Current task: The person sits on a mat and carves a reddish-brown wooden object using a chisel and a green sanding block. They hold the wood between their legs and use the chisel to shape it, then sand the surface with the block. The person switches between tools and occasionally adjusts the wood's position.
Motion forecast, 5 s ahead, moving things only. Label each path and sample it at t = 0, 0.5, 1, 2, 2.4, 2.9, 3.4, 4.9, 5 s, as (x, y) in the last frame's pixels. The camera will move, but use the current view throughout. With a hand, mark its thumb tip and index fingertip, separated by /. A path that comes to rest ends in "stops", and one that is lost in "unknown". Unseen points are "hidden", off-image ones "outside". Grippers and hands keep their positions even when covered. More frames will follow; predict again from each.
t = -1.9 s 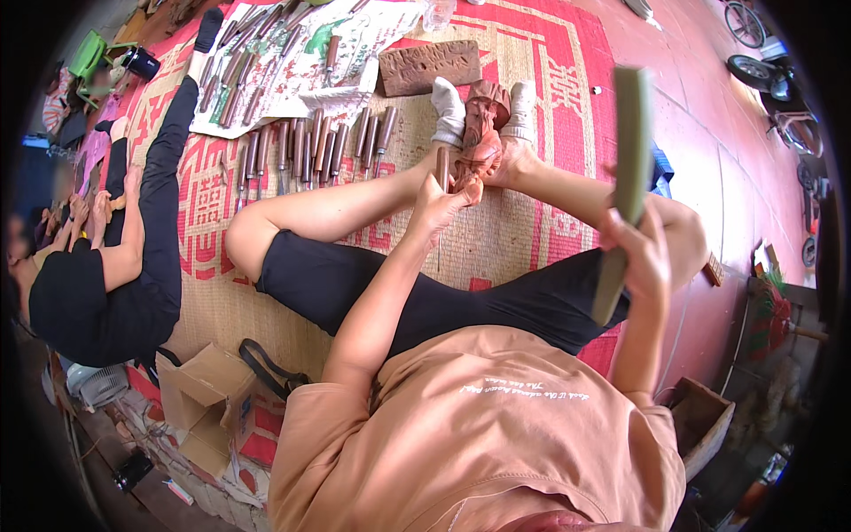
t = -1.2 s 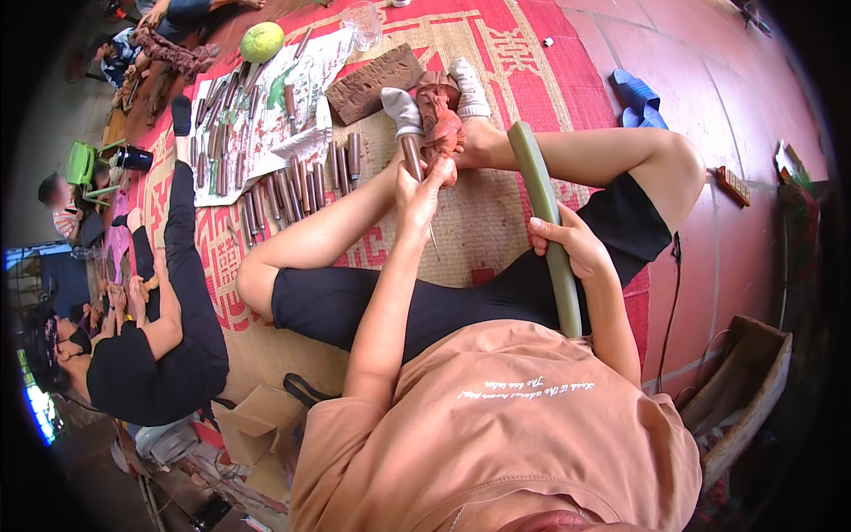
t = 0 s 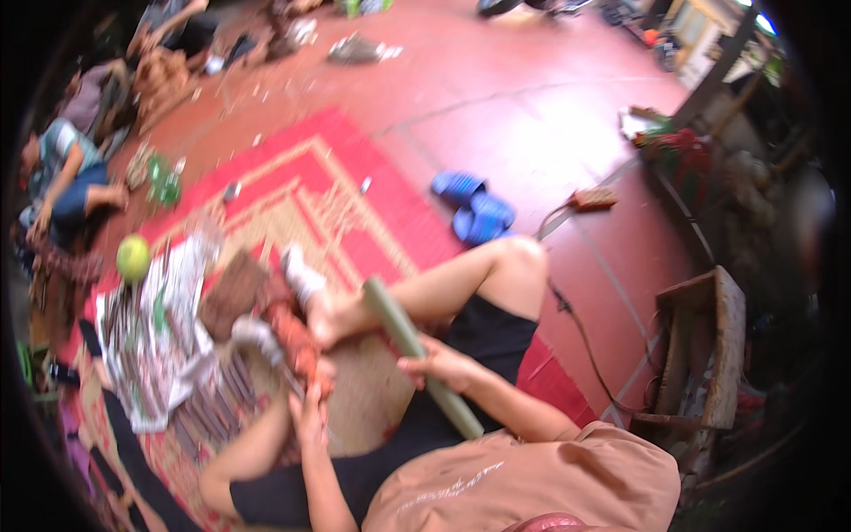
wooden-handled chisel: (298, 391) (297, 387) (294, 387) (294, 390) (294, 385) (289, 388) (277, 376) (286, 386) (288, 385)
long green block: (419, 356) (415, 362) (409, 361) (408, 358) (409, 356) (409, 358) (410, 359) (378, 332) (378, 334)
left hand: (316, 384)/(312, 376) (312, 376)/(296, 367) (303, 373)/(292, 364) (299, 376)/(291, 369) (293, 375)/(292, 369) (289, 375)/(289, 374) (288, 360)/(285, 361) (297, 372)/(297, 375) (298, 373)/(297, 377)
right hand: (397, 363)/(392, 347) (392, 371)/(392, 356) (382, 372)/(384, 353) (386, 371)/(386, 350) (386, 370)/(391, 353) (386, 371)/(387, 350) (387, 370)/(386, 347) (361, 351)/(362, 328) (362, 352)/(361, 328)

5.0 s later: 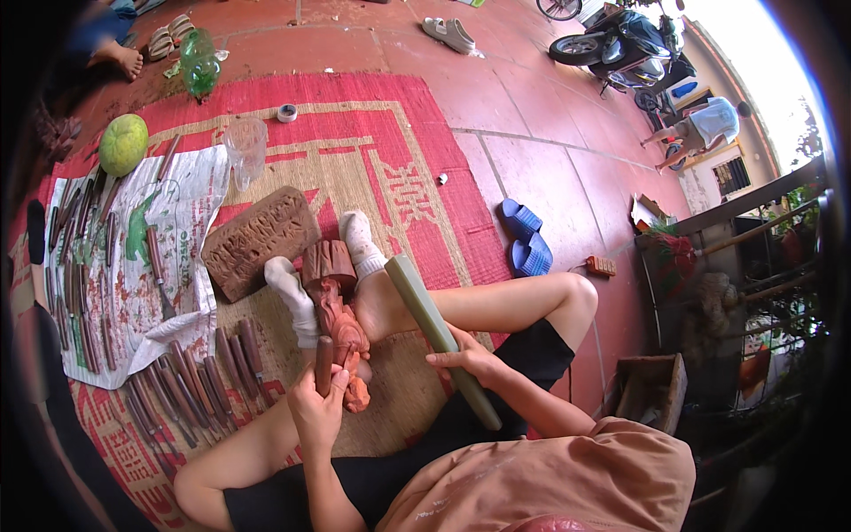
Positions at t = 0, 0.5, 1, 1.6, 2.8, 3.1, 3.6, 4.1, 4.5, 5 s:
wooden-handled chisel: (323, 383) (318, 380) (259, 374) (377, 311) (371, 307) (370, 308) (368, 306) (368, 304) (361, 311) (369, 305)
long green block: (443, 342) (444, 339) (473, 354) (494, 360) (487, 339) (490, 334) stops
left hand: (342, 371)/(335, 374) (339, 372)/(330, 369) (272, 365)/(254, 348) (426, 282)/(409, 287) (425, 279)/(410, 277) (424, 276)/(409, 273) (417, 273)/(404, 277) (420, 275)/(404, 266) (414, 275)/(400, 267) (425, 273)/(409, 266)
right hand: (426, 359)/(417, 330) (428, 359)/(416, 332) (461, 369)/(445, 342) (482, 372)/(466, 345) (473, 354)/(463, 325) stops

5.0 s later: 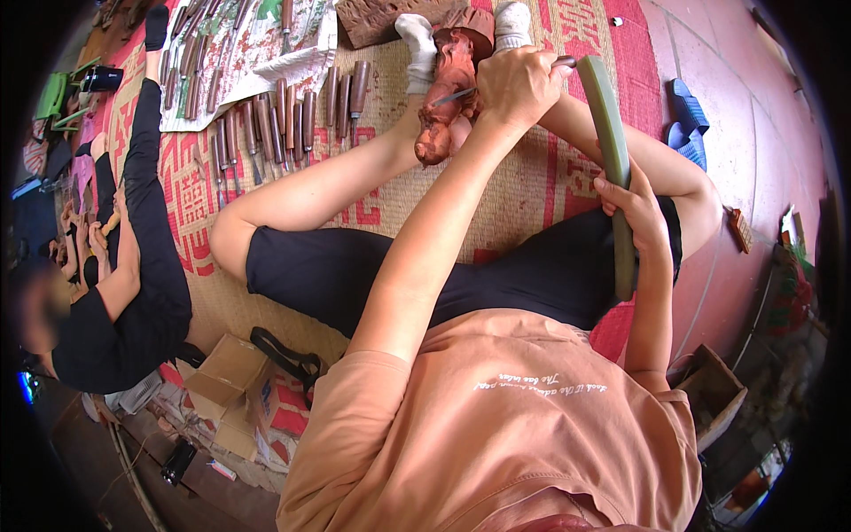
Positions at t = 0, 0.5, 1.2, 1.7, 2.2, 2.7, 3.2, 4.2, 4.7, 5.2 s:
long green block: (617, 173) (618, 154) (618, 144) (620, 142) (625, 139) (627, 146) (628, 145) (629, 151) (631, 153) (636, 153)
left hand: (571, 73)/(556, 61) (560, 65)/(549, 54) (554, 51)/(538, 48) (563, 59)/(552, 46) (568, 54)/(551, 41) (582, 60)/(564, 44) (576, 64)/(561, 49) stops
right hand: (594, 179)/(596, 148) (599, 159)/(599, 127) (597, 151)/(601, 112) (596, 150)/(599, 132) (600, 152)/(602, 133) (601, 162)/(605, 138) (603, 160)/(607, 143) (604, 164)/(608, 140) (610, 170)/(613, 143) (612, 174)/(613, 146)

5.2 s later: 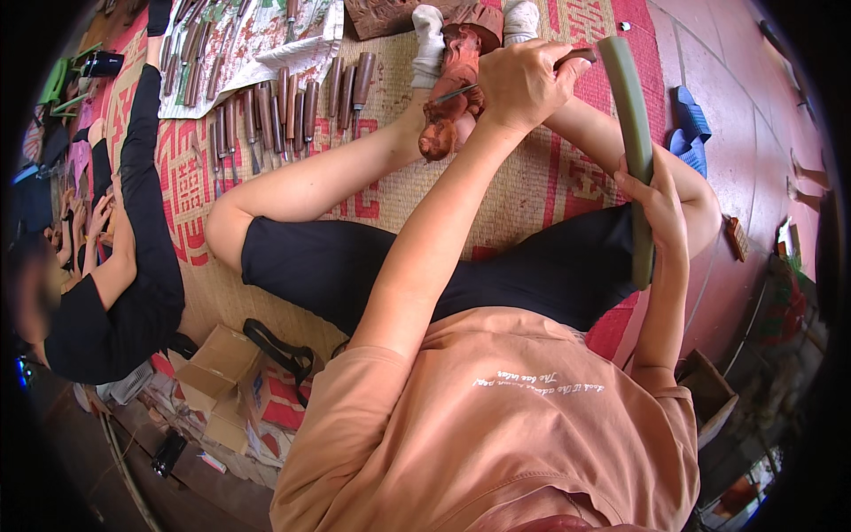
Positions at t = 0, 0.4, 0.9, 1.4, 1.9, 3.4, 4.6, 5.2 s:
wooden-handled chisel: (513, 76) (512, 78) (513, 74) (505, 75) (516, 76) (513, 75) (382, 150) (423, 153)
long green block: (640, 157) (637, 161) (641, 161) (631, 160) (637, 160) (636, 156) (608, 202) (529, 284)
left hand: (589, 67)/(569, 50) (588, 69)/(569, 52) (587, 66)/(566, 47) (572, 63)/(557, 50) (595, 69)/(576, 48) (591, 68)/(571, 50) (418, 136)/(405, 137) (447, 123)/(448, 132)
right hand: (615, 177)/(617, 149) (613, 179)/(618, 144) (612, 181)/(618, 140) (607, 173)/(612, 131) (611, 172)/(614, 142) (610, 171)/(615, 136) (584, 199)/(584, 170) (512, 263)/(521, 209)

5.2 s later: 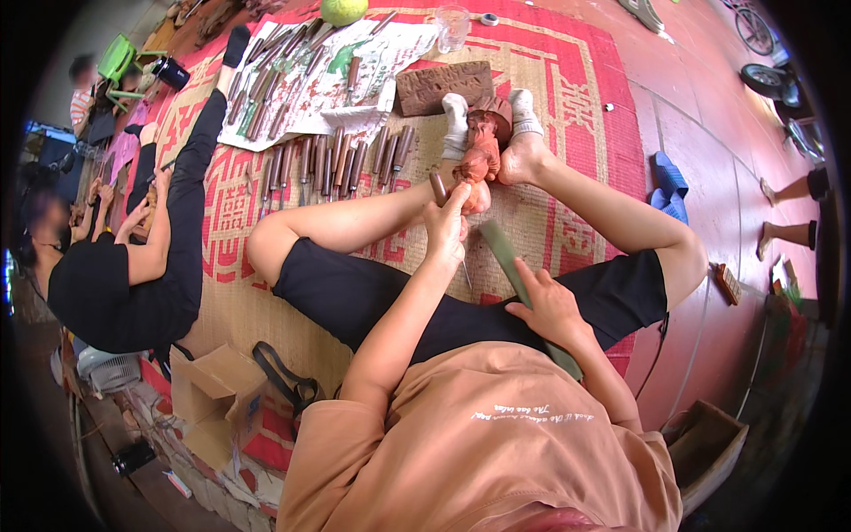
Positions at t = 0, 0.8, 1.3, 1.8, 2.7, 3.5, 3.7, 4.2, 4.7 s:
reddish-brown carved wooden figurine: (481, 150) (488, 148) (497, 160) (512, 205) (504, 195) (545, 183) (555, 209) (534, 188) (538, 184)
wooden-handled chisel: (445, 207) (453, 122) (480, 106) (524, 153) (509, 136) (601, 120) (634, 182) (620, 241) (614, 226)
long green block: (528, 295) (551, 311) stops
left hand: (466, 184)/(466, 193) (493, 128)/(473, 115) (513, 118)/(495, 111) (552, 173)/(542, 157) (530, 153)/(525, 133) (609, 120)/(601, 118) (639, 173)/(630, 191) (539, 173)/(555, 123) (550, 195)/(557, 128)
right hand: (515, 306)/(522, 260) (490, 187)/(502, 133) (495, 190)/(514, 162) (495, 236)/(518, 190) (550, 216)/(555, 195) (567, 195)/(568, 172) (537, 205)/(535, 204) (590, 200)/(584, 193) (593, 195)/(594, 200)

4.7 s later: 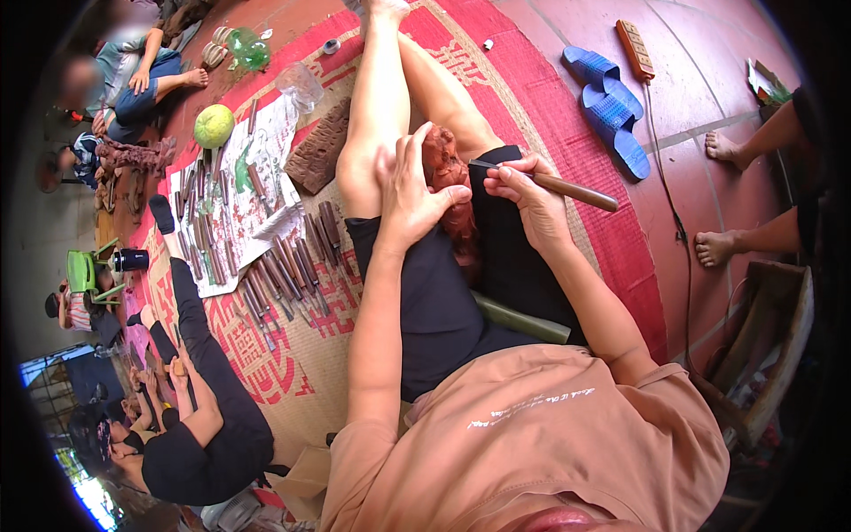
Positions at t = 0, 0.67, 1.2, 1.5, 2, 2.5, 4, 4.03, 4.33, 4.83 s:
reddish-brown carved wooden figurine: (452, 186) (422, 199) (423, 186) (426, 179) stops
wooden-handled chisel: (548, 182) (508, 182) (519, 188) (521, 185) (518, 186) (512, 182) (509, 178) (508, 178) (505, 174) (490, 167)
left hand: (467, 193)/(429, 125) (439, 191)/(379, 144) (441, 183)/(382, 139) (444, 171)/(388, 132) (443, 171)/(392, 134) (443, 170)/(392, 134) (441, 176)/(393, 132) (440, 176)/(393, 133) (440, 175)/(393, 132) (446, 179)/(375, 136)
right hand: (506, 167)/(512, 169) (465, 172)/(473, 173) (477, 177)/(483, 175) (480, 169)/(486, 169) (477, 168)/(483, 170) (469, 165)/(478, 171) (466, 163)/(472, 167) (465, 163)/(471, 167) (464, 163)/(472, 166) (454, 160)/(466, 159)

